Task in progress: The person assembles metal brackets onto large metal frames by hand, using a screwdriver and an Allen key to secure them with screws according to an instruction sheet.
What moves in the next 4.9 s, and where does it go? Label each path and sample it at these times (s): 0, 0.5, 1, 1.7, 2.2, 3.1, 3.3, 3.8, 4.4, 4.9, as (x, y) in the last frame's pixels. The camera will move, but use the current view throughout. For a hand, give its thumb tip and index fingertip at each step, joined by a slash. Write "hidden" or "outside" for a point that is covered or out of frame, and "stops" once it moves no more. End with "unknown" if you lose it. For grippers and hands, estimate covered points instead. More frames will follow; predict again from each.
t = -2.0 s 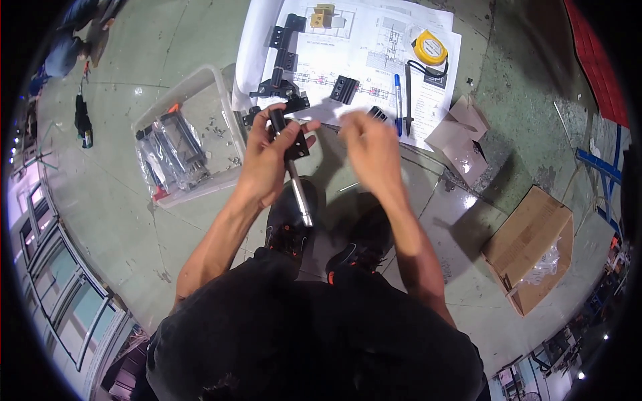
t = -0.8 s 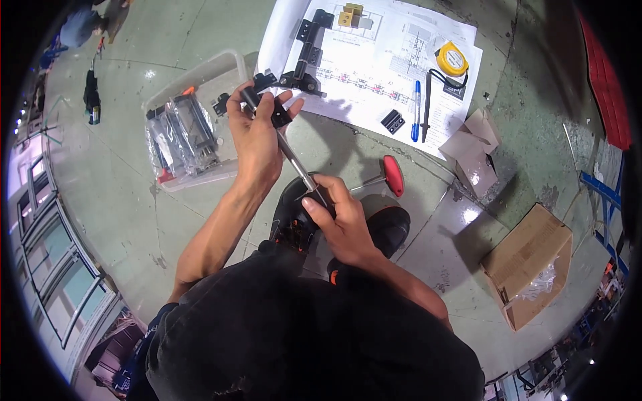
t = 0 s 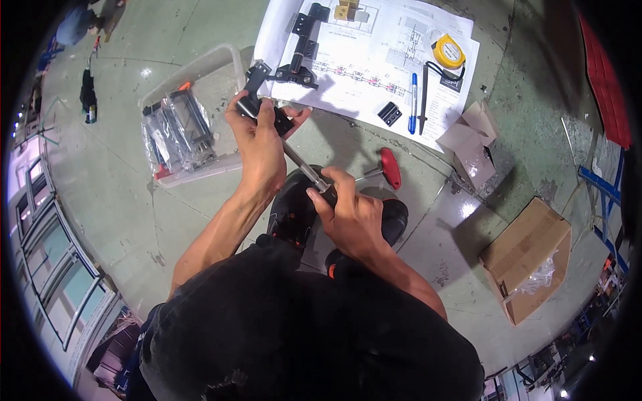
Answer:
black roller hinge assembly with steel pin: (269, 124) (255, 138) (284, 145) (308, 152) (331, 159) (323, 163) (326, 169) (291, 124) (293, 101) (292, 107)
small black hinge leaf: (329, 196) (329, 209) (308, 208) (320, 205) (328, 208) hidden hidden (292, 158) (294, 134) (299, 140)
small black hinge leaf: (389, 113) (389, 113) (389, 113) (389, 113) (389, 113) (389, 117) (390, 142) (376, 163) (336, 190) (342, 184)
left hand: (270, 102)/(253, 95) (255, 117)/(242, 113) (287, 123)/(277, 115) (316, 137)/(306, 121) (345, 172)/(340, 141) (326, 182)/(342, 145) (323, 189)/(346, 160) (311, 100)/(300, 84) (285, 56)/(291, 53) (266, 64)/(286, 64)
right hand: (313, 193)/(331, 171) (306, 204)/(323, 188) (311, 190)/(315, 181) (325, 183)/(329, 173) (329, 200)/(323, 199) (381, 125)/(397, 109) (375, 142)/(402, 130) (369, 173)/(383, 147) (333, 200)/(330, 184) (342, 191)/(339, 180)

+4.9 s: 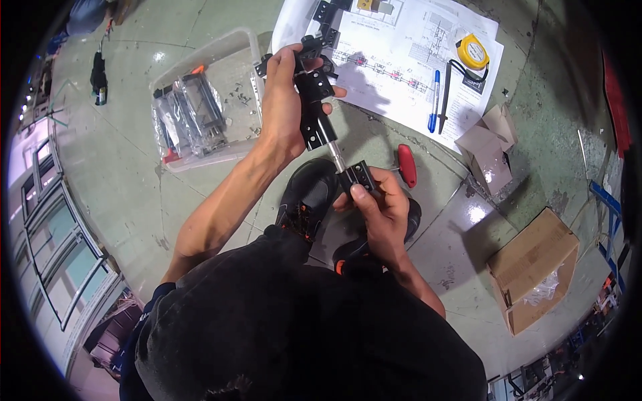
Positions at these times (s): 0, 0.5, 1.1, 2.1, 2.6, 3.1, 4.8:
black roller hinge assembly with steel pin: (311, 95) (342, 120) (384, 112) (375, 126) (367, 112) (347, 83) (298, 189)
small black hinge leaf: (316, 130) (335, 145) hidden (365, 138) (353, 122) (325, 83) (313, 182)
small black hinge leaf: (358, 178) (351, 183) (386, 133) (375, 166) (355, 151) (302, 107) (312, 139)
red T-handle hex key: (407, 164) (407, 164) (407, 164) (407, 164) (409, 177) (449, 130) (392, 176)
left hand: (286, 49)/(306, 50) (345, 82)/(346, 73) (391, 80)/(388, 83) (355, 182)/(394, 89) (345, 169)/(352, 112) (301, 108)/(302, 98) (324, 160)/(328, 131)
right hand: (358, 187)/(356, 175) (353, 181)/(355, 152) (401, 126)/(388, 110) (387, 171)/(393, 158) (402, 188)/(408, 169) (464, 119)/(448, 107) (392, 185)/(400, 157)

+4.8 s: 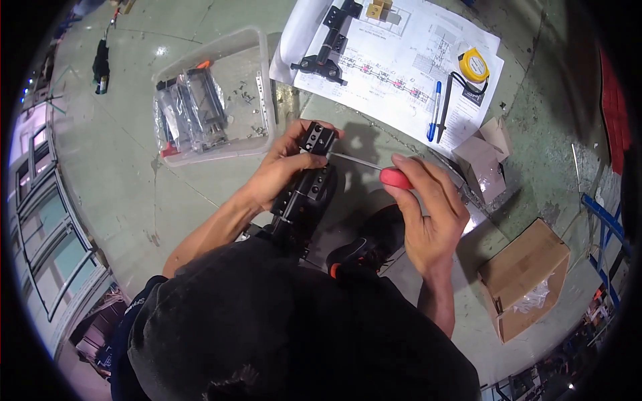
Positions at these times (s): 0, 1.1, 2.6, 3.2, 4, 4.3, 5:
black roller hinge assembly with steel pin: (299, 188) (310, 199) (309, 205) stops
small black hinge leaf: (318, 139) (323, 152) stops
red T-handle hex key: (395, 178) (365, 175) (379, 186) (384, 163) (379, 155) (369, 177) (379, 190)
right hand: (394, 189)/(404, 161) (389, 181)/(369, 149) (337, 242)/(371, 169) (357, 159)/(362, 153) (346, 174)/(352, 135) (356, 179)/(355, 111) (343, 197)/(368, 157)

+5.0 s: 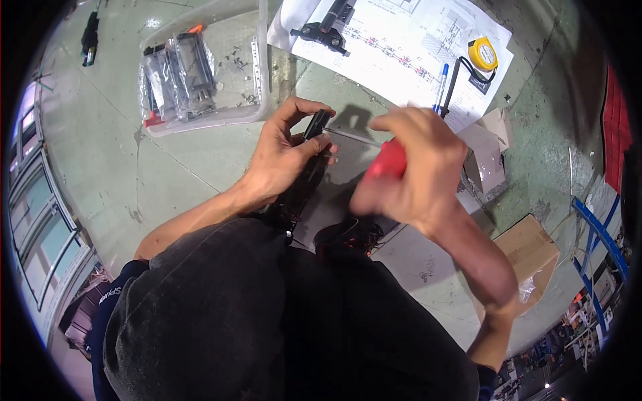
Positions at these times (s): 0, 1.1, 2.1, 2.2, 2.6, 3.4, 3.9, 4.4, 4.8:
black roller hinge assembly with steel pin: (304, 180) (299, 193) (306, 180) (306, 179) (317, 151) (415, 63) (427, 68) (408, 71) (400, 78)
small black hinge leaf: hidden hidden hidden hidden (321, 133) (380, 57) (380, 63) (379, 70) (367, 77)
small black hinge leaf: (317, 124) hidden (322, 125) (321, 123) (328, 86) hidden hidden hidden hidden
red T-handle hex key: (384, 168) (347, 171) (376, 142) (382, 148) (403, 101) (410, 104) stops
left hand: (328, 135)/(329, 114) (332, 144)/(336, 117) (330, 136)/(333, 114) (330, 132)/(333, 111) (340, 83)/(343, 81) (367, 73)/(370, 80) (403, 62)/(400, 80) (395, 95)/(388, 92) (392, 93)/(384, 106)
right hand: (346, 173)/(374, 132) (342, 168)/(337, 103) (356, 138)/(359, 125) (365, 141)/(364, 131) (401, 104)/(416, 83) (444, 35)/(445, 51) (427, 26)/(439, 38) (417, 25)/(432, 41) (407, 34)/(425, 51)

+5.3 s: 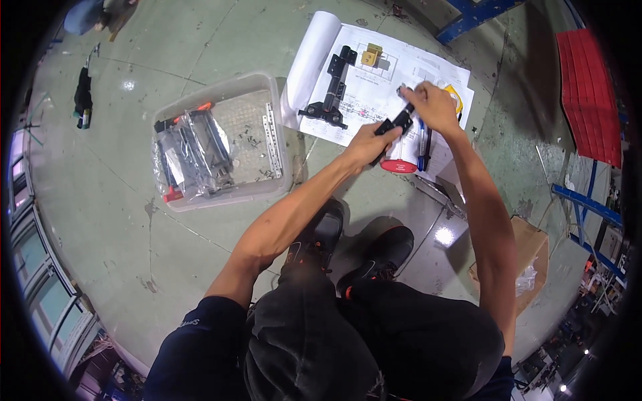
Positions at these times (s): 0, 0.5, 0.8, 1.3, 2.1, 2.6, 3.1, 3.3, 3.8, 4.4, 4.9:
black roller hinge assembly with steel pin: (400, 120) (409, 85) (415, 87) stops
small black hinge leaf: (386, 127) (400, 106) (409, 93) hidden hidden hidden hidden hidden hidden hidden hidden
long red T-handle hex key with yellow label: (173, 194) (173, 194) (173, 194) (170, 195) (350, 115) (486, 152) (495, 142) (495, 101) hidden hidden hidden
left hand: (403, 129)/(395, 141) (408, 96)/(400, 93) (386, 153)/(388, 145) (198, 195)/(189, 188) (335, 112)/(316, 93) unknown
right hand: (405, 91)/(421, 93) (432, 151)/(438, 146) (403, 177)/(404, 161) (410, 168)/(415, 147) (459, 223)/(498, 107) (479, 167)/(483, 160) (486, 151)/(494, 136) (490, 109)/(494, 99) (531, 95)/(524, 86) unknown

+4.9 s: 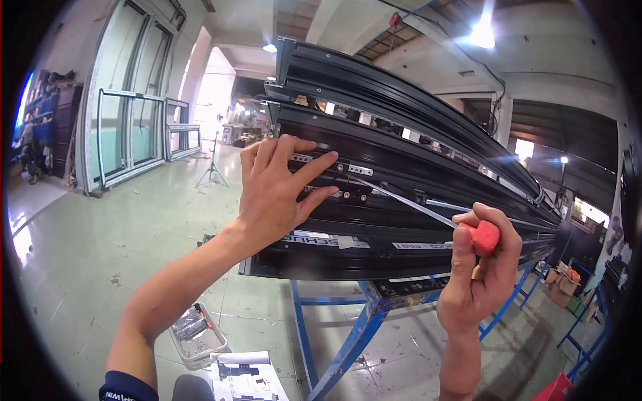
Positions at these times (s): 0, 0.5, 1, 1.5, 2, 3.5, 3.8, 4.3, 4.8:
long red T-handle hex key with yellow label: (481, 237) (460, 259) (464, 244) (462, 258) (431, 287) (470, 243) (488, 195) (483, 199) (485, 215)
left hand: (333, 193)/(330, 157) (346, 183)/(332, 163) (330, 216)/(353, 220) (379, 177)/(393, 180) (367, 170)/(380, 172) (384, 162)/(405, 165) (381, 167)/(400, 160) (379, 168)/(395, 152) (376, 168)/(388, 171)
right hand: (460, 233)/(480, 207) (439, 245)/(455, 234) (434, 217)/(428, 224) (447, 204)/(428, 220) (405, 255)/(435, 266) (458, 234)/(443, 155) (560, 159)/(477, 207) (481, 155)/(446, 178) (442, 286)/(440, 228)

